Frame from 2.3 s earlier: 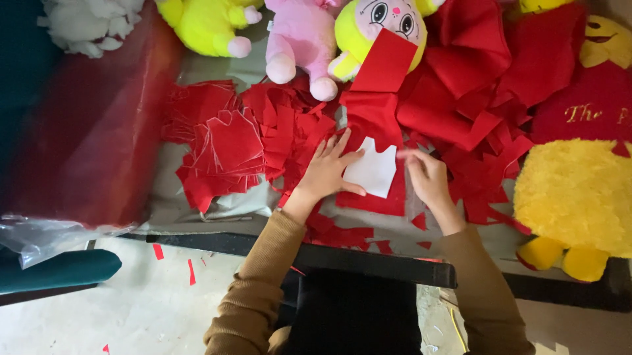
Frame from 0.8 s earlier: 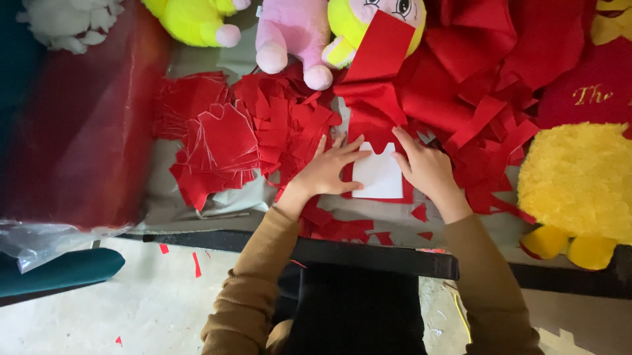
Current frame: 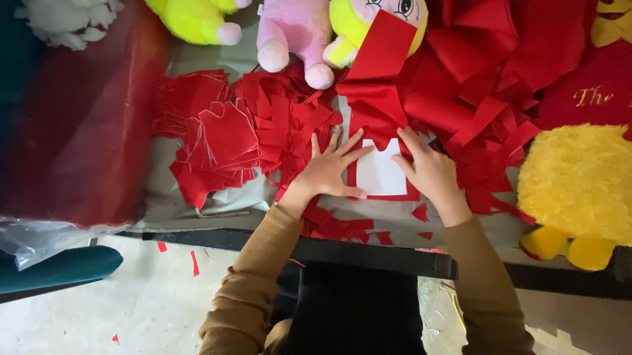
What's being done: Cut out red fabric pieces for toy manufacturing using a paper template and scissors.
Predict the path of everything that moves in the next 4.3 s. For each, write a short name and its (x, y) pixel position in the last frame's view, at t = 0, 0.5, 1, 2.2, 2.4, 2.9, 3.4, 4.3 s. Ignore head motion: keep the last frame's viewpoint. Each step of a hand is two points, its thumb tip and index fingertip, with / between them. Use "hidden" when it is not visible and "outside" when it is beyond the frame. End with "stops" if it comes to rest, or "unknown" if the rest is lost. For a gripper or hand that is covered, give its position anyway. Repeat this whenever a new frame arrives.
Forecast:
yellow tailor's chalk: hidden hidden (413, 189) hidden hidden (416, 175) (416, 185) (412, 189)
left hand: (367, 201)/(373, 149) (358, 211)/(369, 144) (363, 196)/(367, 147) (396, 242)/(405, 211) (397, 236)/(397, 240) (366, 169)/(367, 149) (362, 187)/(372, 163) (359, 197)/(373, 169)
right hand: (396, 158)/(400, 130) (401, 156)/(400, 145) (398, 198)/(389, 198) (393, 169)/(409, 157) (394, 172)/(409, 158) (394, 172)/(407, 152) (395, 194)/(392, 161) (393, 200)/(396, 171)

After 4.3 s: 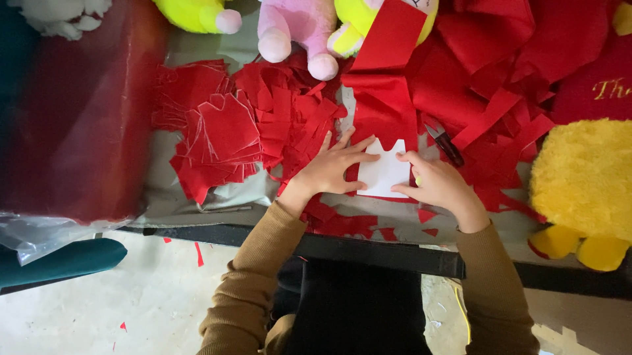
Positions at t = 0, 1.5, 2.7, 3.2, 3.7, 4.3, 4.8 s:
white paper template: (384, 171) (382, 170) (379, 173) (373, 177) stops
yellow tailor's chalk: (418, 180) (418, 177) (415, 171) (374, 196) (361, 194) (390, 199) (413, 198)
right hand: (398, 192)/(401, 162) (397, 188)/(400, 159) (403, 177)/(401, 156) (375, 199)/(377, 198) (364, 197)/(367, 199) (397, 201)/(402, 208) (419, 199)/(420, 205)

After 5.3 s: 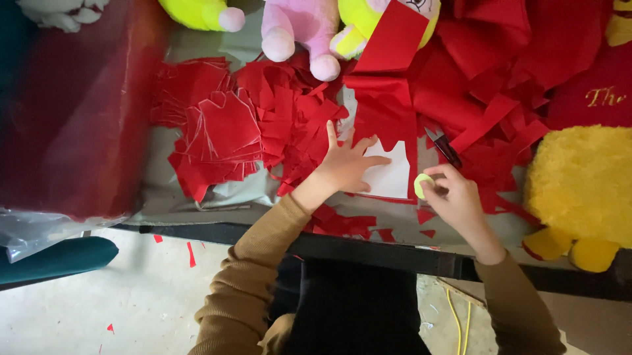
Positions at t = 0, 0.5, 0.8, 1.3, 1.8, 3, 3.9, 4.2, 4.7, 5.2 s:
yellow tailor's chalk: (424, 185) (414, 176) (413, 175) (411, 202) (412, 189) (417, 163) (410, 145) (411, 141) (414, 137) (412, 135)
left hand: (370, 189)/(386, 162) (396, 193)/(391, 162) (396, 193)/(391, 162) (397, 193)/(392, 162) (396, 193)/(392, 162) (397, 196)/(398, 154) stops
right hand: (424, 185)/(425, 174) (414, 171)/(421, 169) (411, 172)/(416, 167) (408, 200)/(412, 196) (411, 188)/(414, 186) (419, 157)/(424, 155) (408, 138)/(414, 137) stops

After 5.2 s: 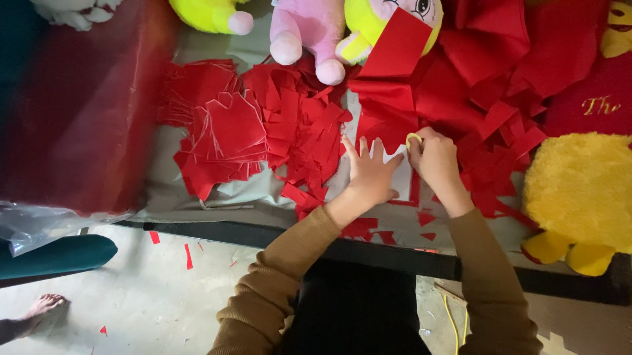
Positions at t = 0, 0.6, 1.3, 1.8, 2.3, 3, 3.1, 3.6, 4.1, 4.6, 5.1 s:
yellow tailor's chalk: (413, 140) (409, 141) (398, 134) (382, 133) (388, 134) (410, 141) (405, 140) (411, 140) (382, 137) (388, 135) (388, 138)
right hand: (409, 141)/(415, 142) (409, 138)/(410, 139) (399, 135)/(399, 131) (381, 130)/(381, 129) (389, 130)/(387, 131) (414, 140)/(411, 139) (408, 139)/(406, 137) (415, 139)/(411, 142) (383, 135)/(382, 134) (389, 134)/(385, 126) (389, 138)/(393, 136)

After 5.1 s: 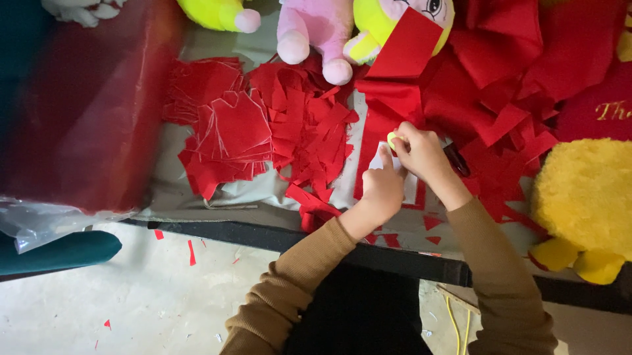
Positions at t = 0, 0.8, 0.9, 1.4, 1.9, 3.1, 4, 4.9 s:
yellow tailor's chalk: (393, 140) (408, 145) (407, 144) (399, 153) (402, 151) hidden hidden hidden
left hand: (400, 197)/(402, 165) (400, 200)/(405, 162) (401, 199)/(405, 163) (402, 199)/(407, 163) (403, 202)/(405, 166) (413, 200)/(406, 163) (400, 184)/(405, 185) (410, 194)/(397, 188)
right hand: (394, 141)/(398, 139) (409, 141)/(408, 143) (408, 141)/(408, 144) (402, 153)/(400, 155) (397, 151)/(396, 145) (382, 142)/(381, 138) (364, 169)/(367, 168) (359, 202)/(360, 203)

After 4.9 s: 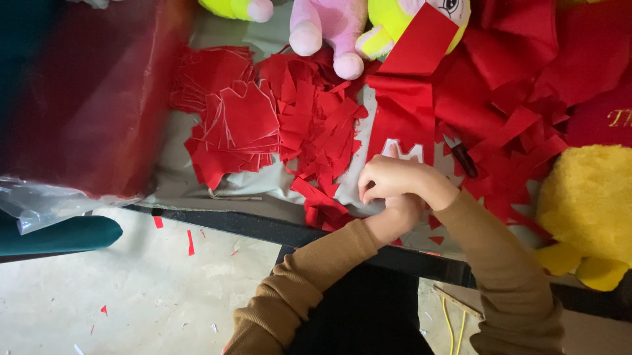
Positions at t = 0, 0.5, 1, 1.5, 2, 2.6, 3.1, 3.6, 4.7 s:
white paper template: (401, 158) (401, 168) (357, 157) (347, 157) stops
yellow tailor's chalk: hidden hidden (489, 166) hidden hidden (499, 180) stops
black thread snips: (460, 155) (460, 155) (460, 155) (474, 163) (529, 155) (458, 163) (499, 158) (445, 172) (442, 176)
left hand: (417, 194)/(403, 187) (420, 197)/(416, 163) (369, 159)/(348, 132) (348, 162)/(343, 133) (396, 213)/(364, 168) (397, 177)/(398, 175) (388, 153)/(438, 167) (419, 131)/(384, 126) (420, 153)/(396, 133)
right hand: (366, 200)/(366, 201) (467, 129)/(468, 122) (480, 156)/(489, 164) (466, 172)/(477, 167) (511, 151)/(490, 142) (422, 178)/(431, 166) (445, 161)/(462, 152) (440, 163)/(422, 166) (438, 165)/(423, 171)

